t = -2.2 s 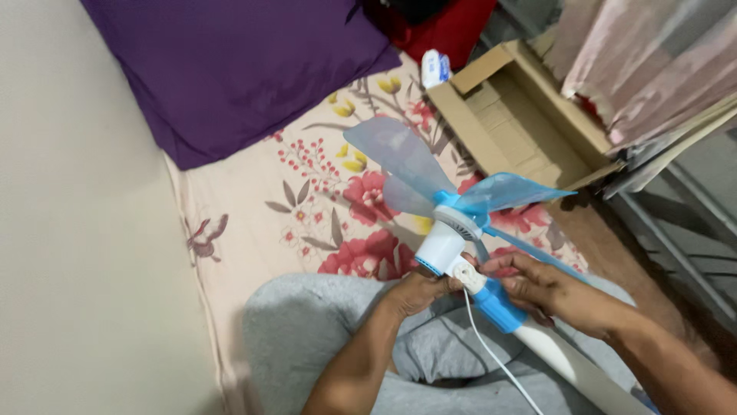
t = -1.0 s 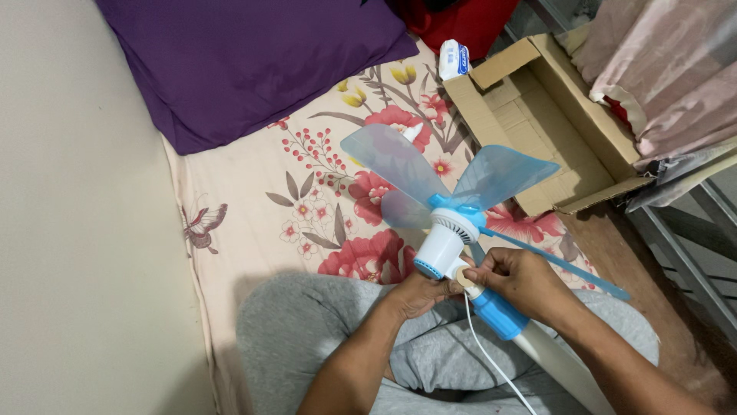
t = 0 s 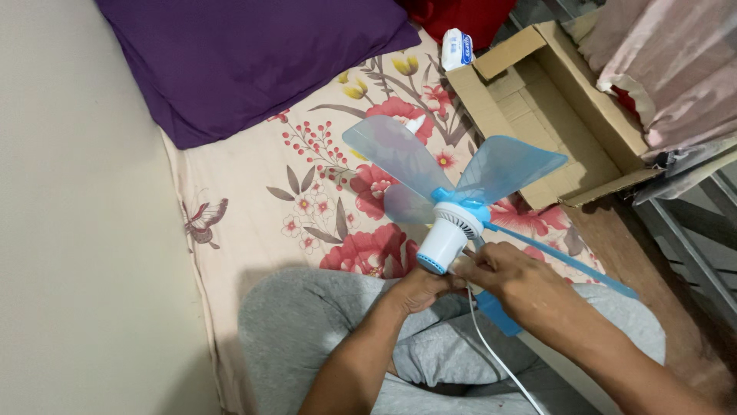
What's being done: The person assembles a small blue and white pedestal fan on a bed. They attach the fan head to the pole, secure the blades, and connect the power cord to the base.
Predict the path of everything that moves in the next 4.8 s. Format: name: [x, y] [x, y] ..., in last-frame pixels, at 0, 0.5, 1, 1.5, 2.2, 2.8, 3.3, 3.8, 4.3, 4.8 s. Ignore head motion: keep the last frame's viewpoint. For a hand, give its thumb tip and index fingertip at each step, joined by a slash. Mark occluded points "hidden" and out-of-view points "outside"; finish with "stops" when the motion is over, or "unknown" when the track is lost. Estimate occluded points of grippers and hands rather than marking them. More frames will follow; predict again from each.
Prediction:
metal bolt: [470, 254] hidden hidden hidden hidden hidden hidden hidden hidden [488, 271]
right hand: [493, 296]/[457, 267] [509, 291]/[472, 262] [501, 286]/[465, 260] [488, 289]/[464, 259] [484, 287]/[471, 253] [491, 275]/[485, 233] [482, 283]/[467, 242] [476, 279]/[468, 236] [476, 276]/[465, 238] [500, 259]/[494, 231]

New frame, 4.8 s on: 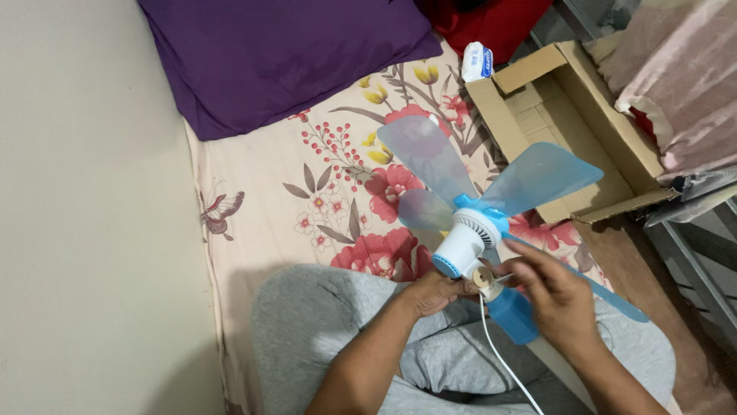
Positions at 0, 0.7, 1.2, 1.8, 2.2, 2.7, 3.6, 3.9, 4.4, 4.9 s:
fan head with blue blades: [474, 228] [477, 229] [473, 226] [491, 232] [500, 234] [488, 215] [492, 221] [485, 223] [463, 204] [460, 219]
white and blue fan pole: [552, 357] [500, 322] [543, 356] [537, 350] [538, 350] [541, 342] [548, 345] [539, 349] [529, 362] [524, 390]
small round plastic cap: [481, 277] [471, 275] [507, 267] [486, 259] [487, 248] hidden hidden hidden hidden [477, 298]
left hand: [478, 286]/[489, 267] [461, 284]/[473, 267] [464, 274]/[480, 263] [460, 271]/[471, 254] [456, 265]/[472, 255] [461, 241]/[471, 238] [459, 238]/[460, 231] [456, 250]/[458, 243] [448, 252]/[447, 240] [415, 269]/[435, 265]
right hand: [514, 268]/[508, 240] [475, 301]/[474, 259] [515, 274]/[511, 267] [492, 259]/[487, 268] [500, 251]/[494, 262] [502, 255]/[496, 264] [478, 283]/[482, 272] [449, 293]/[451, 282] [434, 291]/[434, 282] [486, 293]/[484, 296]

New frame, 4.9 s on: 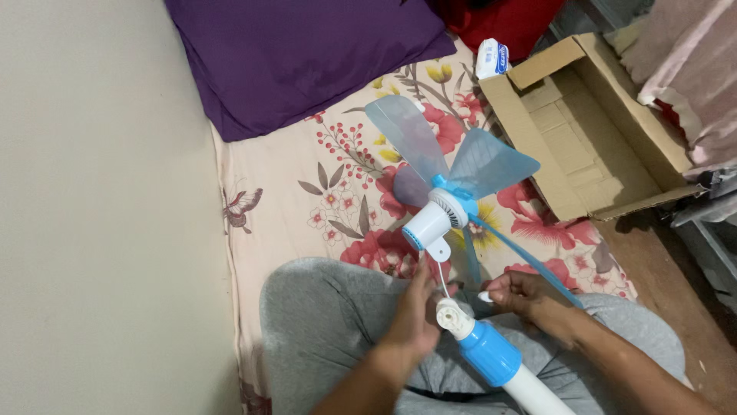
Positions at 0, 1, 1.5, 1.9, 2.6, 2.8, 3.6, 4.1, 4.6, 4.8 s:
fan head with blue blades: [447, 210] [525, 225] stops
white and blue fan pole: [532, 392] [566, 386] [570, 385] [571, 389] [573, 392] [574, 391] [571, 393] [571, 398] [572, 389] [567, 386]
small round plastic cap: [485, 296] [498, 304] [498, 301] [503, 302] [504, 306] [505, 303] [502, 303] [502, 303] [528, 296] [508, 245]
left hand: [420, 266]/[442, 263] [470, 299]/[487, 287] [471, 291]/[493, 287] [495, 307]/[498, 289] [493, 301]/[496, 289] [501, 303]/[498, 290] [481, 292]/[496, 286] [475, 289]/[499, 289] [474, 285]/[497, 286] [463, 274]/[482, 274]
right hand: [493, 291]/[493, 295] [508, 300]/[501, 292] [504, 294]/[507, 289] [517, 306]/[504, 286] [512, 305]/[498, 293] [522, 303]/[508, 281] [505, 319]/[518, 306] [505, 320]/[508, 302] [525, 305]/[533, 286] [515, 255]/[515, 248]

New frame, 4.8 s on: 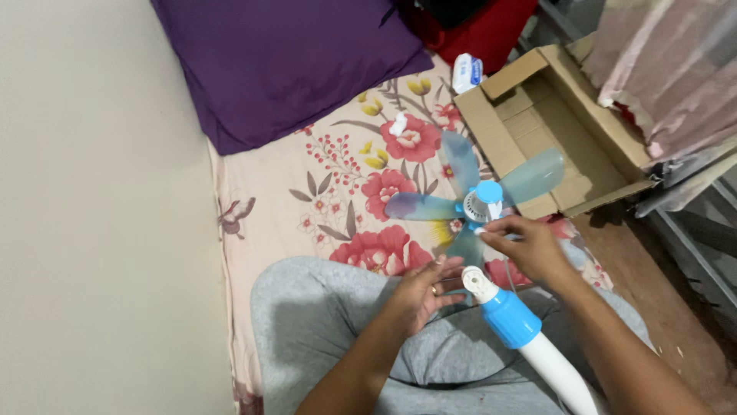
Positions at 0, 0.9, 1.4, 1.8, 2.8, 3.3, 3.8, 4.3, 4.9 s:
fan head with blue blades: [481, 205] [481, 205] [481, 205] [481, 205] [479, 202] [439, 181] [419, 199] [422, 205] [422, 205]
white and blue fan pole: [549, 361] [549, 361] [549, 361] [549, 361] [549, 361] [549, 361] [549, 361] [510, 312] [588, 379]
small round plastic cap: [479, 231] [437, 245] [405, 241] stops
metal bolt: hidden [469, 253] [474, 254] [455, 259] [437, 248] [407, 228] [409, 233] [452, 271] [478, 283]
left hand: [440, 261]/[459, 261] [429, 248]/[429, 248] [450, 251]/[452, 239] [447, 258]/[450, 248] [439, 256]/[441, 251] [411, 231]/[411, 226] [411, 240]/[412, 240] [457, 274]/[462, 267] [466, 280]/[473, 280]
right hand: [487, 240]/[488, 235] [465, 234]/[455, 235] [474, 239]/[461, 229] [453, 244]/[445, 229] [468, 254]/[481, 257] [447, 222]/[446, 217] [441, 235]/[436, 235] [479, 323]/[487, 268] [530, 331]/[516, 273]

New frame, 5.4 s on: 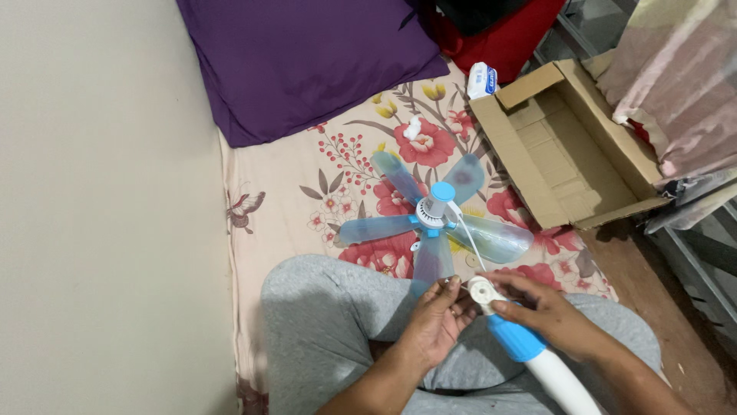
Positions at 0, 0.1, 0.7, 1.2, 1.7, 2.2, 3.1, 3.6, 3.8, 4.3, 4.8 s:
fan head with blue blades: [434, 211] [434, 211] [434, 211] [434, 211] [430, 210] [451, 217] [433, 226] [458, 233] [461, 237] [467, 236] [483, 224]
white and blue fan pole: [554, 375] [550, 373] [544, 375] [540, 375] [532, 374] [538, 375] [538, 381] [551, 383] [548, 380] [567, 393] [567, 393]
white power cord: [474, 248] [474, 248] [474, 248] [474, 248] [474, 248] [474, 248] [474, 248] [502, 306] [507, 305] [517, 305] [508, 293]
left hand: [454, 279]/[459, 283] [451, 277]/[456, 280] [455, 287]/[461, 275] [445, 285]/[451, 288] [438, 286]/[445, 290] [408, 247]/[412, 246] [395, 251]/[410, 250] [417, 261]/[435, 266] [420, 262]/[437, 262] [427, 266]/[447, 268] [441, 253]/[451, 239]
right hand: [498, 307]/[485, 282] [491, 307]/[478, 282] [487, 304]/[470, 286] [461, 217]/[455, 219] [458, 205]/[438, 224] [461, 222]/[451, 227] [457, 334]/[452, 265] [485, 324]/[466, 284] [489, 305]/[478, 300] [496, 305]/[498, 306] [506, 299]/[511, 290]

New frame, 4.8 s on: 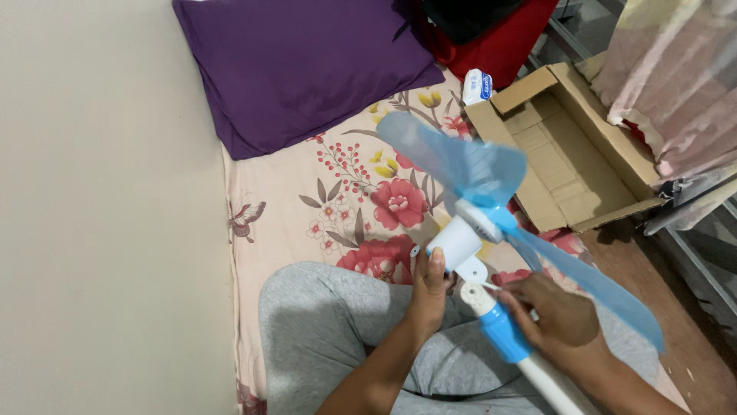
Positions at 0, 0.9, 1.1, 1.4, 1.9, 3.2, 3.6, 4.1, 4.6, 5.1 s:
fan head with blue blades: [474, 224] [435, 191] [423, 182] [447, 198] [465, 198] [478, 222] [466, 220] stops
white and blue fan pole: [541, 376] [541, 376] [541, 376] [541, 376] [585, 384] outside stops
white power cord: [495, 288] [497, 296] [547, 285] [602, 233] [594, 302] [677, 331] [660, 376] [650, 388] [647, 374] [629, 338]
left hand: [435, 253]/[446, 240] [418, 232]/[430, 230] [407, 223]/[425, 226] [429, 242]/[428, 227] [452, 238]/[458, 236] [449, 263]/[470, 259] [440, 259]/[455, 252] [439, 265]/[460, 257] [435, 255]/[462, 258] [433, 256]/[463, 258]
right hand: [500, 297]/[505, 288] [513, 331]/[500, 303] [554, 297]/[542, 292] [607, 246]/[606, 232] outside [697, 393]/[692, 383] outside outside outside [585, 405]/[565, 372]

